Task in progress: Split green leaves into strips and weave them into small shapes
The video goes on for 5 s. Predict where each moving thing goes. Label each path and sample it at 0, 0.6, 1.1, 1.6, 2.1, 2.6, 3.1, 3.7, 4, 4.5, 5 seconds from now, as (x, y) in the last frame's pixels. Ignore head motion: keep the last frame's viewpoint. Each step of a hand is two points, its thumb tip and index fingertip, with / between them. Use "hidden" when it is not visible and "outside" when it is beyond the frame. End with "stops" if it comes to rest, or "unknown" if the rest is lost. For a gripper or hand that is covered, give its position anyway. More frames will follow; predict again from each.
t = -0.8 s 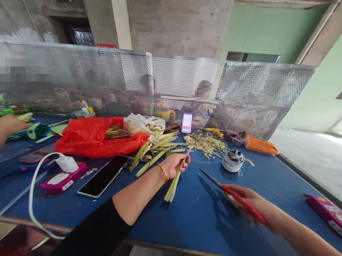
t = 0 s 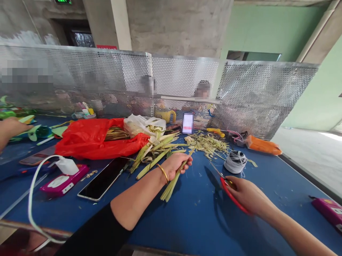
bunch of green leaf strips: (177, 176) (184, 175) (185, 178) (186, 175) (194, 167) (190, 173) (178, 167) (181, 164) (181, 165) (188, 171) (179, 169)
left hand: (191, 157)/(191, 161) (199, 160)/(199, 167) (198, 162)/(200, 167) (199, 165)/(199, 172) (203, 166)/(202, 174) (202, 175)/(201, 182) (195, 167)/(193, 172) (195, 158)/(197, 164) (194, 159)/(196, 164) (205, 177)/(204, 181) (196, 167)/(195, 172)
right hand: (221, 186)/(223, 187) (198, 166)/(197, 170) (207, 160)/(209, 165) (213, 158)/(214, 163) (207, 161)/(210, 167) (207, 164)/(210, 170) (206, 168)/(204, 174) (204, 168)/(202, 172) (203, 172)/(203, 178) (211, 158)/(213, 163) (203, 171)/(204, 177)

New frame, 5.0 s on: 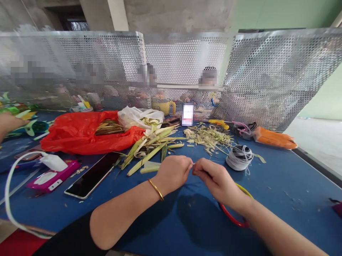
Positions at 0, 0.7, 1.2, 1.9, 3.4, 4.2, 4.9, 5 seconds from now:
bunch of green leaf strips: (171, 168) (178, 179) (176, 187) (181, 186) (184, 188) (185, 189) (182, 190) (182, 190)
left hand: (192, 165)/(191, 170) (192, 165)/(194, 173) (198, 167)/(199, 173) (193, 164)/(196, 165) (196, 163)/(197, 164) (195, 164)/(194, 164) stops
right hand: (197, 171)/(199, 179) (196, 170)/(195, 179) (198, 163)/(198, 169) (194, 170)/(191, 171) (195, 165)/(196, 171) (197, 167)/(196, 170) (197, 170)/(197, 175) (197, 168)/(195, 173)

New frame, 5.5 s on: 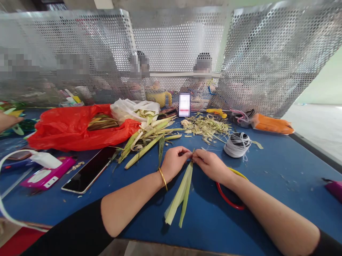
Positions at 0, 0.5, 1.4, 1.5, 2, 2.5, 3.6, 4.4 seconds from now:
bunch of green leaf strips: (184, 186) (186, 188) (187, 200) (187, 200) (187, 201) (186, 202) (187, 199) (186, 195)
left hand: (191, 154)/(192, 156) (190, 152)/(190, 155) (201, 164)/(196, 168) (201, 166)/(197, 169) (200, 166)/(199, 169) (202, 168)/(198, 171) (196, 158)/(194, 166) (194, 162)/(191, 159)

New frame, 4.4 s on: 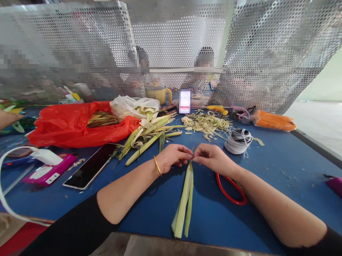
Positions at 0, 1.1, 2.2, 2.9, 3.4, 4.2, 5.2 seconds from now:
bunch of green leaf strips: (187, 191) (178, 182) (179, 171) (178, 174) (177, 176) (178, 177) (179, 185)
left hand: (195, 158)/(192, 156) (191, 152)/(193, 154) (188, 150)/(186, 153) (190, 145)/(186, 148) (189, 147)/(186, 149) (191, 149)/(188, 151) (198, 161)/(196, 159)
right hand: (194, 159)/(196, 161) (193, 156)/(190, 152) (198, 147)/(199, 151) (195, 148)/(197, 154) (195, 152)/(195, 151) (193, 150)/(198, 156) (193, 152)/(195, 158)

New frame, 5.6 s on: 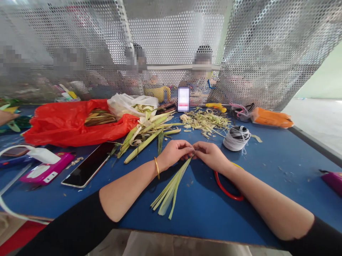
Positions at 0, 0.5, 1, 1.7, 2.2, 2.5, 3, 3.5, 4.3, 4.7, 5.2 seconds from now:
bunch of green leaf strips: (176, 180) (176, 178) (176, 175) (175, 176) (175, 176) (175, 175) (174, 173) (173, 173) (175, 173) (172, 176) (176, 173)
left hand: (196, 149)/(194, 153) (195, 147)/(193, 151) (194, 147)/(193, 150) (195, 147)/(192, 152) (195, 148)/(193, 151) (194, 147)/(192, 148) (193, 148)/(190, 148) (192, 150)/(189, 149) (189, 150)/(190, 150) (186, 148)/(189, 148) (190, 148)/(190, 149)
right hand: (192, 153)/(191, 153) (192, 151)/(191, 153) (194, 149)/(193, 150) (193, 148)/(195, 151) (193, 151)/(192, 153) (193, 149)/(194, 152) (195, 149)/(192, 152) (193, 152)/(192, 155) (198, 153)/(190, 143) (193, 150)/(191, 146) (193, 150)/(192, 152)

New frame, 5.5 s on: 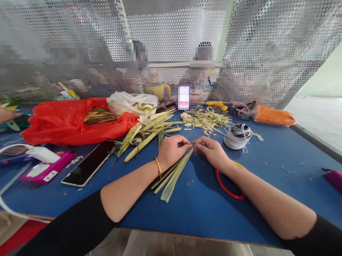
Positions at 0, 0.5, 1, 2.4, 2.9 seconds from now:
bunch of green leaf strips: (178, 169) (175, 169) (180, 174) (175, 160) (172, 152)
left hand: (190, 145)/(190, 147) (184, 145)/(183, 148) (191, 144)/(187, 146) (193, 140)/(191, 144) (189, 135)/(183, 139)
right hand: (196, 145)/(196, 149) (195, 145)/(196, 149) (193, 148)/(196, 151) (193, 155)/(186, 160) (236, 177)/(223, 163)

